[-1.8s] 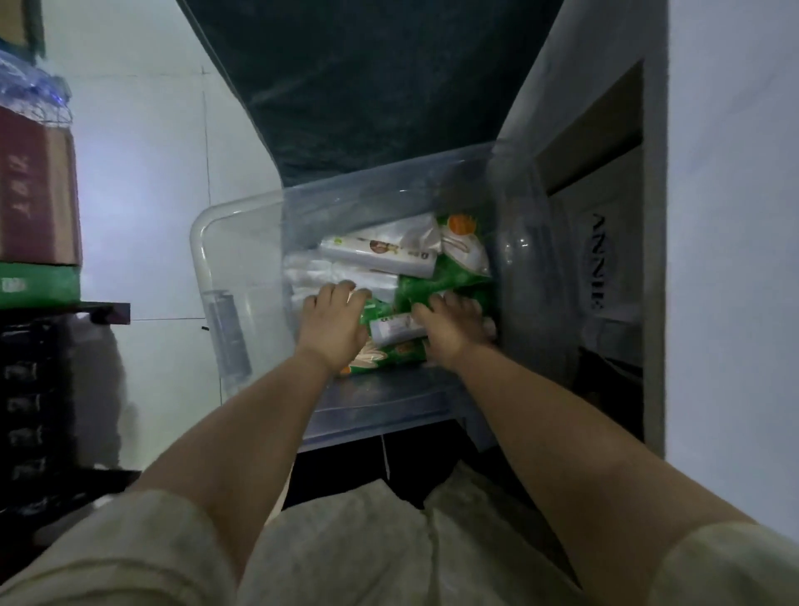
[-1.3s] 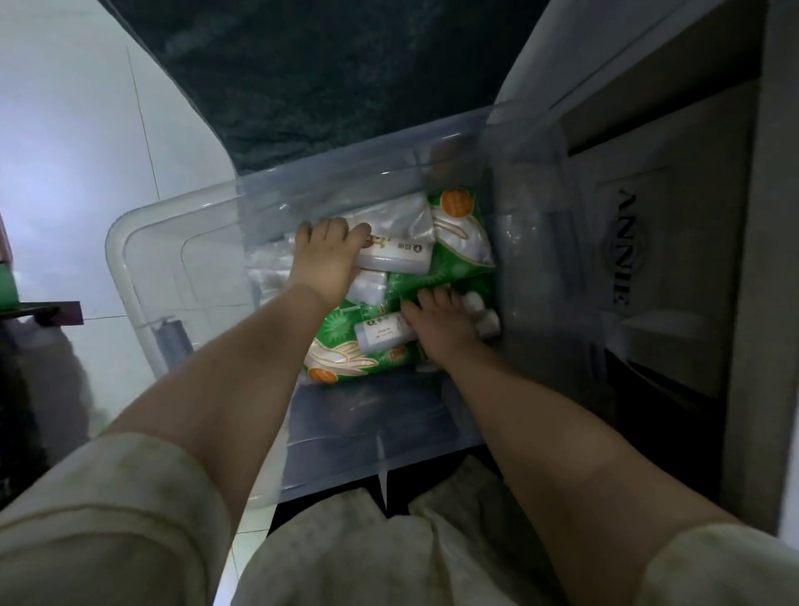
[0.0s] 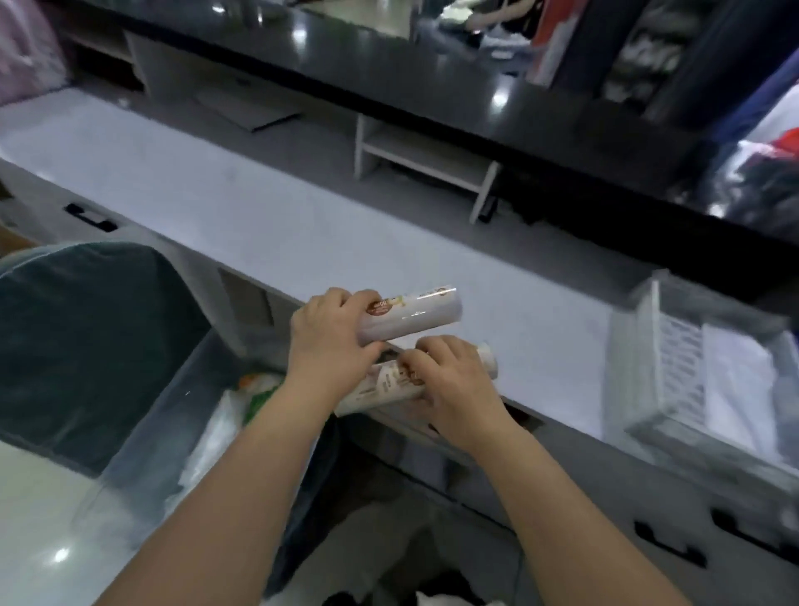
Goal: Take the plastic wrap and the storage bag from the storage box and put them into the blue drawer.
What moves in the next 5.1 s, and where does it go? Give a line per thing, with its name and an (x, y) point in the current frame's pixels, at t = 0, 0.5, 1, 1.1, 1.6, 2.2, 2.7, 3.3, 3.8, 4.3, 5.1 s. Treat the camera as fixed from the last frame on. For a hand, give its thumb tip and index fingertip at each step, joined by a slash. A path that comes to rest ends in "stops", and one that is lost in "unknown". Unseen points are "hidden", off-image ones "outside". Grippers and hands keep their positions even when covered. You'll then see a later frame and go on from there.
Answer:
white roll with printed label: (393, 317) outside outside outside outside outside outside outside outside outside outside
white roll with printed label: (416, 379) outside outside outside outside outside outside stops
left hand: (382, 343)/(375, 300) (784, 408)/(798, 356) outside outside outside outside outside outside outside outside outside
right hand: (409, 399)/(407, 365) outside outside outside outside outside outside outside outside outside outside

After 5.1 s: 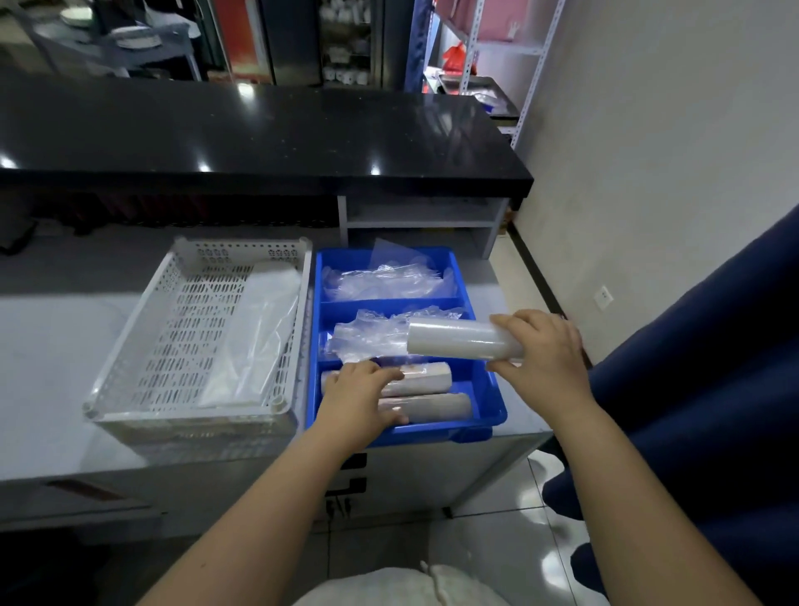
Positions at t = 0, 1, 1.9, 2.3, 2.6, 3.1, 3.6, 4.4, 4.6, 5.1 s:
clear unlabeled plastic wrap roll: (468, 340) (391, 393) stops
left hand: (408, 413)/(402, 369) (182, 437)/(173, 405) outside outside outside outside outside outside outside outside
right hand: (488, 360)/(496, 318) (235, 445)/(210, 415) outside outside outside outside outside outside outside outside

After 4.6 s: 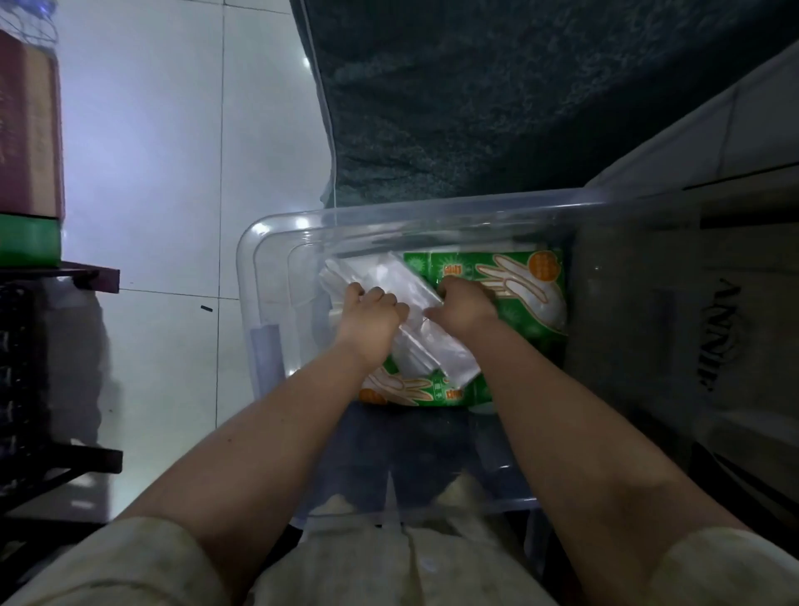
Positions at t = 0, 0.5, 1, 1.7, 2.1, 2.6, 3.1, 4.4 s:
folded bundle of clear storage bags: (409, 315) (475, 326) outside outside outside outside outside outside
left hand: (375, 327)/(396, 317) (413, 381)/(455, 352) outside unknown
right hand: (424, 311)/(442, 300) (527, 330)/(528, 325) outside unknown

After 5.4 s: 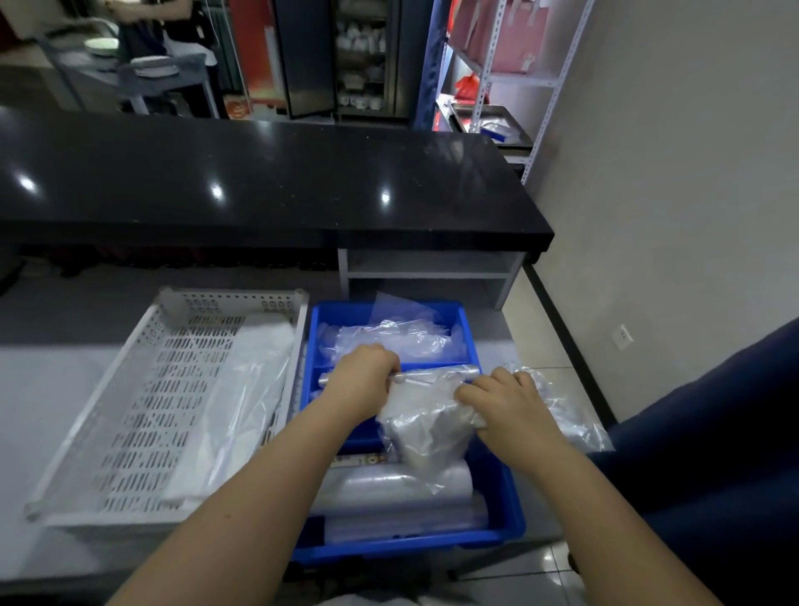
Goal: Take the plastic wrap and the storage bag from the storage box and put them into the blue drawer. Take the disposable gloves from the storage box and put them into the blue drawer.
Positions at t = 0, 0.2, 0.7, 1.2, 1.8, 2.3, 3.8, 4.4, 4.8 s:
crumpled clear plastic bags: (449, 419) (442, 416) (398, 413) (398, 409) (389, 407) (392, 404) hidden hidden hidden
left hand: (379, 373)/(395, 370) (374, 373)/(391, 358) (362, 386)/(358, 354) (376, 412)/(383, 395) (367, 437)/(373, 426) (356, 428)/(376, 401) outside outside outside
right hand: (492, 425)/(463, 403) (481, 419)/(455, 400) (408, 407)/(384, 392) (427, 418)/(422, 404) (435, 421)/(414, 417) (430, 418)/(407, 408) outside outside outside

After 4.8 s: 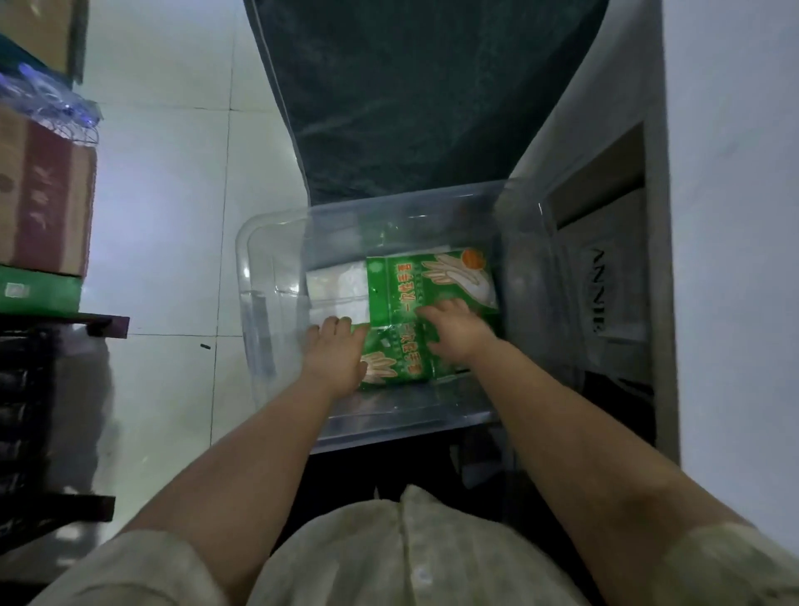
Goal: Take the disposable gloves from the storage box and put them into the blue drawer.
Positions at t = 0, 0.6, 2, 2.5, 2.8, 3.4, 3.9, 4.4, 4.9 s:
green disposable glove pack: (431, 287) (426, 300) (644, 482) hidden hidden hidden hidden hidden hidden
green disposable glove pack: (399, 354) (403, 359) (451, 457) hidden hidden hidden hidden hidden hidden
left hand: (363, 363)/(362, 325) (377, 351)/(370, 327) (470, 426)/(537, 437) unknown
right hand: (435, 343)/(419, 307) (433, 313)/(440, 260) (492, 435)/(496, 439) outside unknown

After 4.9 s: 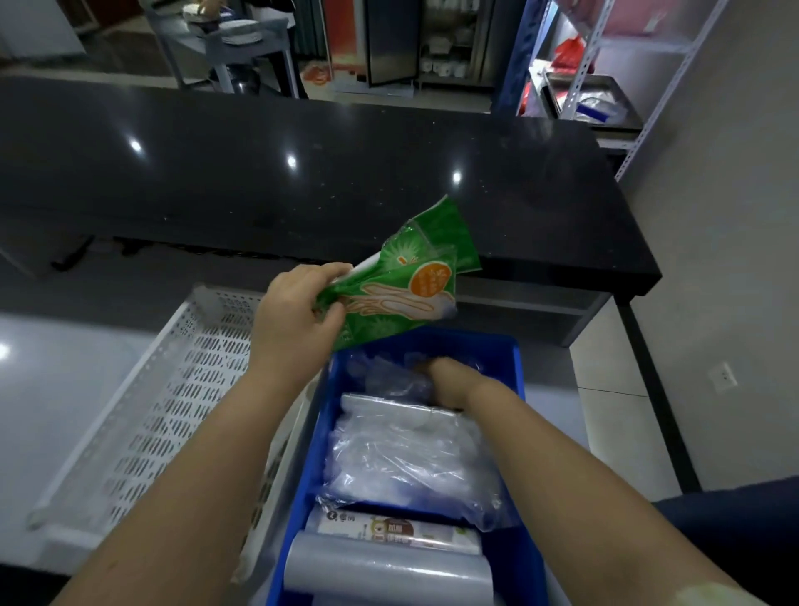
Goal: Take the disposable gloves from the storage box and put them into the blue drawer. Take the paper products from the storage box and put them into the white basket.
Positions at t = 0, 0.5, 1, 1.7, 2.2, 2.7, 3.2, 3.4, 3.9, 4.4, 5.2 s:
green disposable glove pack: (387, 290) (406, 300) (436, 350) (410, 332) (415, 345) (415, 345) (415, 345) (415, 345) hidden hidden hidden
loose clear plastic gloves: (393, 377) (416, 388) (429, 404) (394, 381) (393, 379) (397, 392) (302, 468) (302, 468) hidden hidden hidden
left hand: (331, 305)/(344, 267) (355, 296)/(372, 262) (414, 344)/(430, 320) (399, 388)/(409, 345) (403, 385)/(411, 357) (399, 402)/(400, 395) (344, 386)/(350, 363) (220, 412)/(224, 390) outside outside outside
right hand: (419, 387)/(408, 373) (473, 405)/(451, 376) (500, 413)/(474, 384) (421, 377)/(412, 348) (448, 388)/(442, 381) (450, 399)/(436, 393) (384, 375)/(372, 356) (273, 400)/(258, 379) outside outside outside

